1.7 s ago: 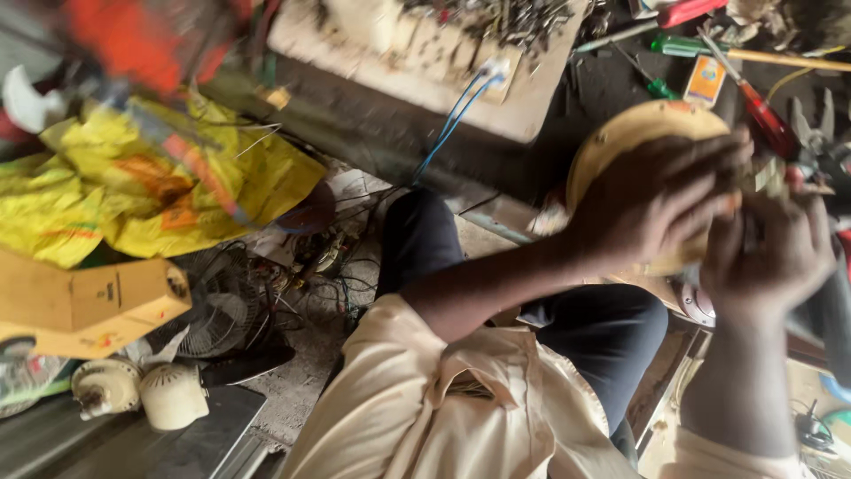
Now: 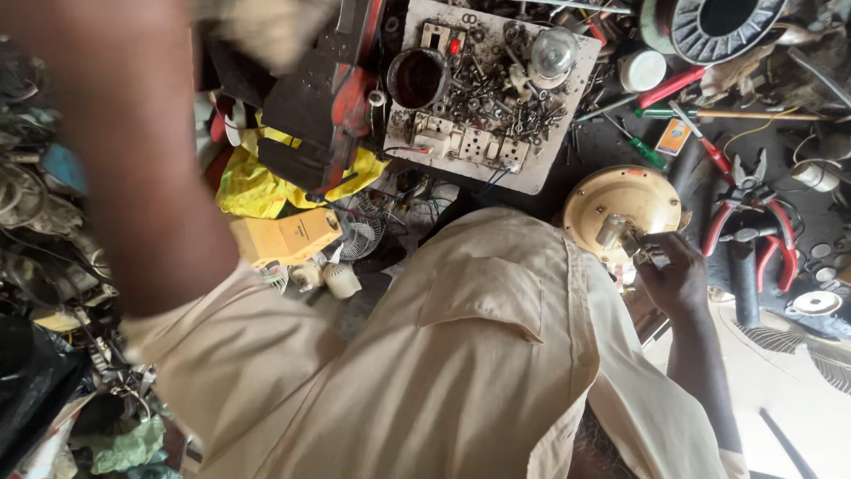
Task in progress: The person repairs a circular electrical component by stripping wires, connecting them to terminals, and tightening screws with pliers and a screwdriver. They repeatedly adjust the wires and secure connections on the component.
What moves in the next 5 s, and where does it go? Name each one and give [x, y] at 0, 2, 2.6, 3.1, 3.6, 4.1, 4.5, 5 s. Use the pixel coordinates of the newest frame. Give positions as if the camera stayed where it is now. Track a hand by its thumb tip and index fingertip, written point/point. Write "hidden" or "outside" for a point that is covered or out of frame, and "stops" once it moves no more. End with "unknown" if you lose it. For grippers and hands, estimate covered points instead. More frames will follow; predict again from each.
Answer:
round cream fan motor: [621, 217] [610, 238] [620, 231] [615, 233] [611, 219] [639, 232] [595, 306] [579, 316]
left hand: [336, 53]/[319, 16] outside outside [463, 63]/[464, 56] [600, 154]/[631, 130] [618, 234]/[628, 211] [594, 306]/[596, 297] [585, 309]/[586, 299]
right hand: [640, 257]/[646, 242] [625, 281]/[632, 269] [631, 275]/[639, 262] [628, 274]/[638, 268] [614, 265]/[624, 250] [627, 273]/[641, 265] [607, 317]/[617, 313] [595, 322]/[606, 327]

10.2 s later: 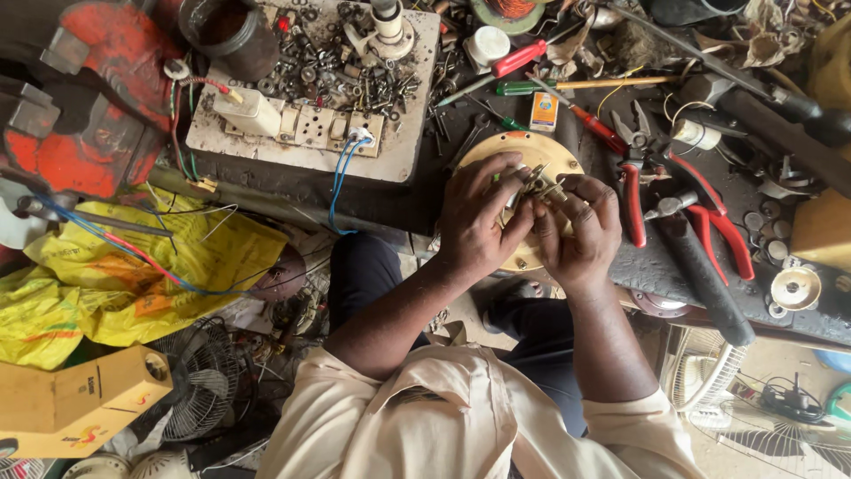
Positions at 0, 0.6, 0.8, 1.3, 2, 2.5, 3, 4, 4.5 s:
round cream fan motor: [519, 200] [515, 199] [513, 199] [515, 199] [515, 198] [513, 199] [514, 199] [512, 198] [503, 193]
right hand: [535, 203]/[558, 191] [534, 207]/[560, 187] [532, 205]/[555, 185] [529, 211]/[558, 187] [529, 215]/[560, 187] [526, 225]/[552, 186] [539, 199]/[554, 188] [544, 193]/[554, 185] [582, 116]/[586, 112]

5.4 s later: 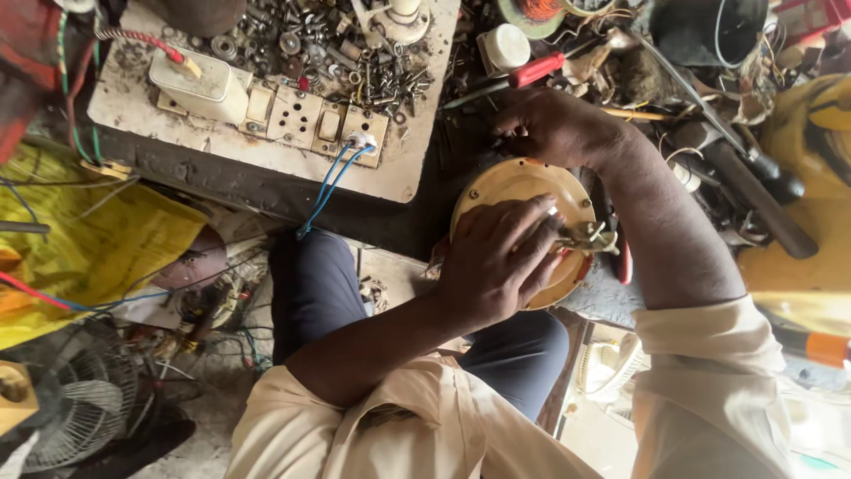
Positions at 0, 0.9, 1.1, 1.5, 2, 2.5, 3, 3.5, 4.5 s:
round cream fan motor: [524, 233] [563, 268] [562, 272] [561, 270] [558, 261] [557, 262] [551, 260] [579, 283] [550, 263]
small dark open-ended wrench: [495, 144] [654, 335] [629, 342] [612, 317] [600, 300] [610, 306] [628, 296] [648, 296] [644, 309]
left hand: [559, 257]/[556, 217] [563, 264]/[584, 219] [573, 274]/[600, 233] [565, 275]/[602, 241] [571, 264]/[598, 227] [571, 268]/[597, 227] [569, 266]/[589, 221] [617, 291]/[631, 229] [650, 238]/[647, 239]
right hand: [519, 147]/[495, 128] [659, 360]/[666, 363] [632, 367]/[650, 377] [599, 347]/[613, 350] [577, 332]/[578, 326] [588, 325]/[612, 330] [635, 312]/[664, 302] [669, 306]/[704, 298] [679, 314]/[701, 313]

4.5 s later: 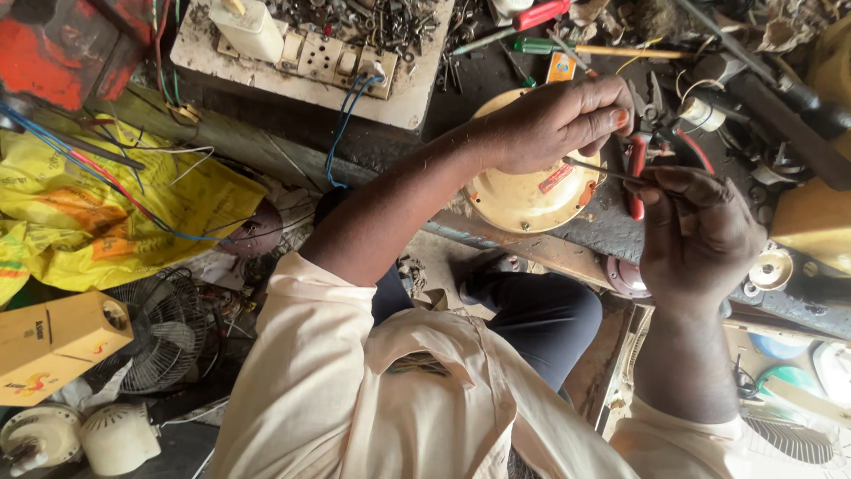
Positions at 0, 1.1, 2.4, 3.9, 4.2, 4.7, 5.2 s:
round cream fan motor: [532, 162] [525, 163] [534, 160] [515, 160] [516, 160] [513, 162] [524, 163]
small dark open-ended wrench: [606, 172] [596, 160] [610, 188] [597, 163] [596, 165] [595, 176] [595, 194]
left hand: [620, 122]/[620, 128] [645, 113]/[644, 127] [651, 123]/[626, 138] [630, 104]/[633, 104] [632, 108]/[637, 110] [630, 119]/[631, 121] [632, 128]/[630, 136]
right hand: [646, 183]/[664, 174] [606, 159]/[607, 150] [635, 188]/[643, 187] [610, 169]/[620, 154] [613, 171]/[619, 156] [617, 182]/[624, 171] [623, 202]/[626, 198]

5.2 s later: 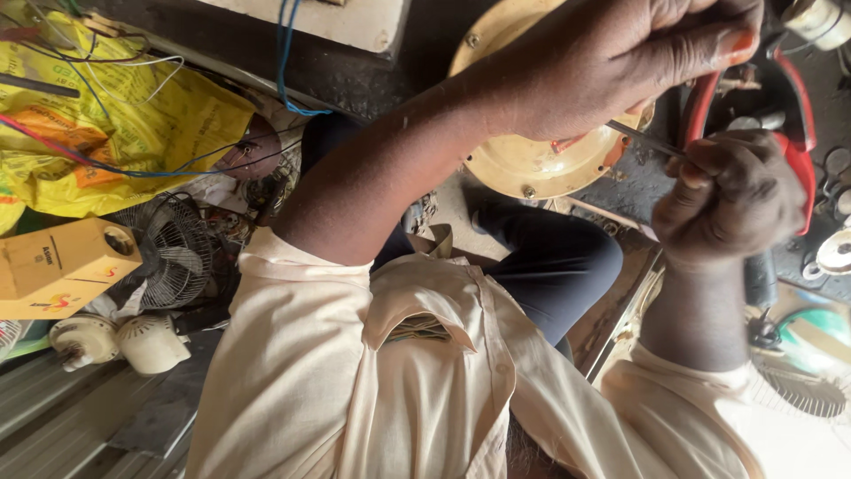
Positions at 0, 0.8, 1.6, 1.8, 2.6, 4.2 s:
round cream fan motor: [548, 96] [553, 84] [529, 92] [532, 90] [562, 100] [558, 111]
small dark open-ended wrench: [650, 142] [689, 137] [657, 103] [645, 100] hidden hidden
left hand: [739, 45]/[729, 58] outside outside outside [729, 4]/[727, 22] [678, 76]/[661, 82]
right hand: [690, 160]/[695, 150] [764, 163]/[777, 157] [687, 121]/[704, 95] [659, 108]/[703, 97] [706, 86]/[742, 117] [660, 155]/[726, 164]

